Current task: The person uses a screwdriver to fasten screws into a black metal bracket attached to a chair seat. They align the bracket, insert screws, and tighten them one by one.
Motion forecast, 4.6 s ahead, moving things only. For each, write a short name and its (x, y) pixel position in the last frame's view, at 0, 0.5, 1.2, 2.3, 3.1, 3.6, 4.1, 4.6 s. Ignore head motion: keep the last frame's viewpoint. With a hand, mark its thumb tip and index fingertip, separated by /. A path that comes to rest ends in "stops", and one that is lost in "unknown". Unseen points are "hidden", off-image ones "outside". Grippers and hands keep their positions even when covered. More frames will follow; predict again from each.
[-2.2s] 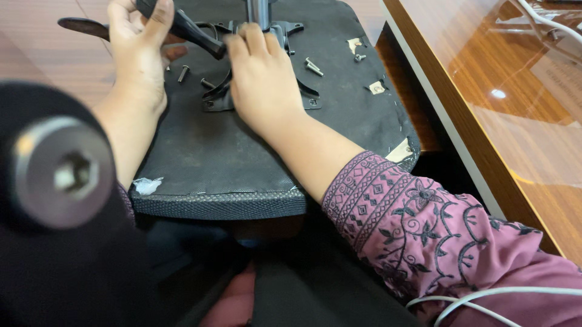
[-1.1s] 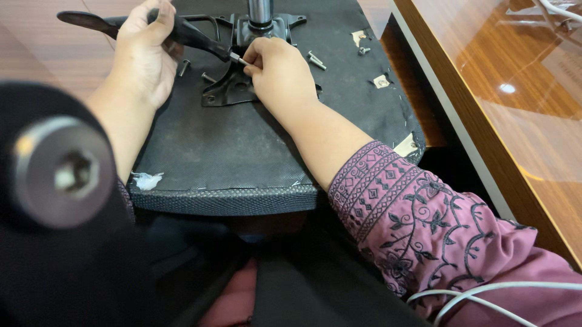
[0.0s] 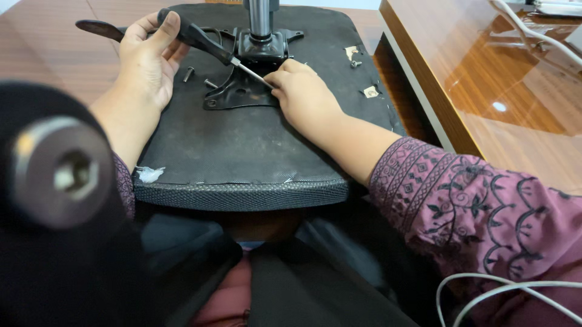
black-handled screwdriver: (214, 49) (206, 48) (207, 49) (197, 73) (179, 61) (232, 91) (283, 44) (272, 50)
small silver screw: hidden hidden hidden hidden hidden hidden (164, 105) (206, 107)
left hand: (171, 19)/(164, 17) (156, 8)/(152, 13) (164, 22)/(164, 11) (164, 57)/(168, 61) (171, 84)/(109, 42) (225, 102)/(225, 69) (163, 106)/(160, 101) (200, 103)/(199, 92)
right hand: (274, 92)/(267, 81) (265, 90)/(267, 84) (264, 90)/(262, 84) (259, 92)/(257, 87) (239, 89)/(228, 65) (237, 97)/(226, 61) (268, 49)/(269, 37) (261, 52)/(265, 40)

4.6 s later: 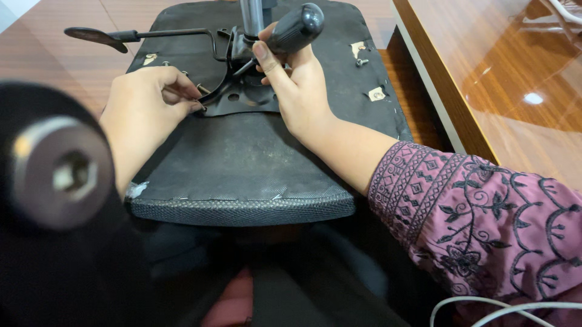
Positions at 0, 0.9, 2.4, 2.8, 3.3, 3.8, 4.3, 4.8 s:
black-handled screwdriver: (271, 48) (227, 25) (194, 9) (185, 12) (187, 6) (185, 8) (171, 16) (141, 43)
small silver screw: (203, 108) (211, 106) stops
left hand: (197, 104)/(196, 93) (204, 104)/(200, 85) (217, 105)/(210, 101) (217, 104)/(213, 99) (192, 88)/(186, 51) (146, 41)/(164, 43) (189, 73)/(190, 68) (163, 49)/(164, 28)
right hand: (259, 50)/(264, 38) (211, 34)/(227, 3) (186, 21)/(186, 9) (185, 40)/(188, 17) (196, 64)/(193, 48) (191, 65)/(194, 54) (183, 71)/(202, 67) (193, 72)/(201, 66)

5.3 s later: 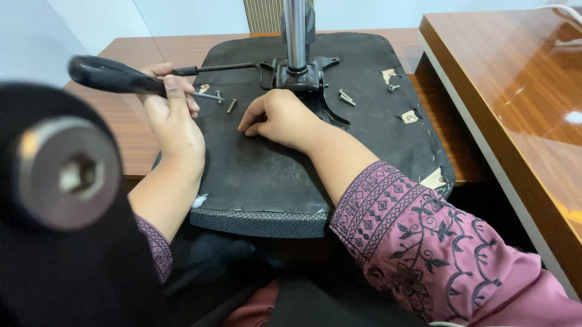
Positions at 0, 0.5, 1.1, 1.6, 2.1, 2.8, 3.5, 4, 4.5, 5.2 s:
black-handled screwdriver: (153, 86) (161, 84) (178, 77) (186, 62) (198, 58) (220, 47) (216, 43) (220, 41) (227, 44) (221, 43)
left hand: (168, 77)/(167, 69) (158, 75)/(171, 68) (207, 79)/(195, 68) (198, 74)/(187, 45) (211, 71)/(206, 49) (218, 58)/(223, 46) (230, 55)/(223, 39) (223, 57)/(225, 42) (233, 63)/(227, 52) (244, 72)/(230, 56)
right hand: (247, 136)/(242, 127) (244, 138)/(250, 125) (247, 131)/(248, 109) (242, 109)/(240, 106) (242, 117)/(241, 111) (237, 114)/(240, 107) (236, 110)/(244, 107) stops

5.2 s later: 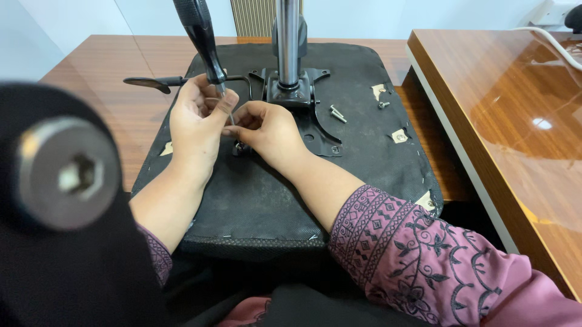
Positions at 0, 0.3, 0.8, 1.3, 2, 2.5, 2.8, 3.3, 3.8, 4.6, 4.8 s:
black-handled screwdriver: (212, 64) (212, 64) (223, 66) (218, 67) (217, 70) (219, 72) (212, 73) (221, 74) stops
left hand: (235, 94)/(220, 76) (231, 95)/(218, 74) (237, 99)/(224, 74) (236, 100)/(222, 74) (235, 98)/(223, 74) (225, 95)/(221, 70) (232, 97)/(221, 70) (217, 89)/(227, 74) (234, 96)/(224, 81) stops

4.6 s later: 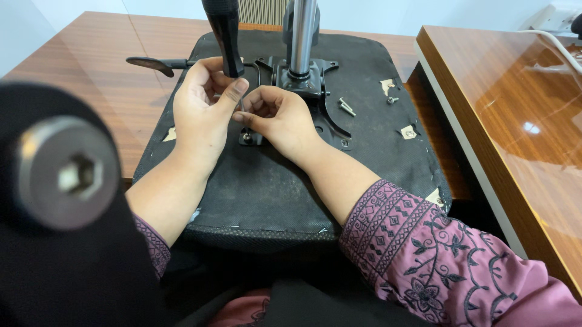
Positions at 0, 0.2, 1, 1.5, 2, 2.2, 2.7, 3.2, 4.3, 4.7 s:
left hand: (246, 81)/(234, 64) (247, 81)/(234, 63) (252, 86)/(243, 61) (238, 82)/(238, 55) (243, 83)/(234, 55) (241, 83)/(234, 53) (233, 80)/(233, 52) (248, 81)/(240, 51) (247, 87)/(236, 60) (240, 81)/(237, 58)

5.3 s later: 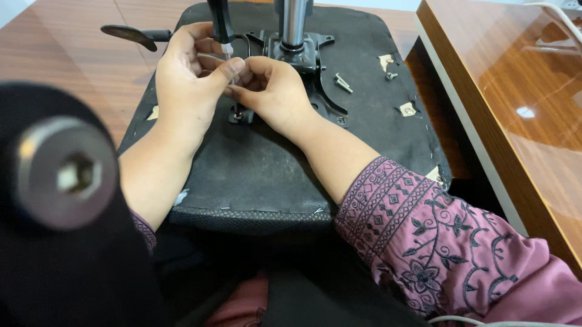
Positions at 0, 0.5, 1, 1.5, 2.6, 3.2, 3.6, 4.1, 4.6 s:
black-handled screwdriver: (223, 29) (222, 29) (221, 28) (221, 26) (214, 30) stops
left hand: (239, 64)/(220, 28) (240, 59)/(221, 33) (235, 56)/(221, 32) (234, 53)/(234, 43) (231, 51)/(232, 31) (227, 47)/(235, 27) (227, 46)/(236, 26) (228, 46)/(230, 24) (226, 42)/(230, 25)

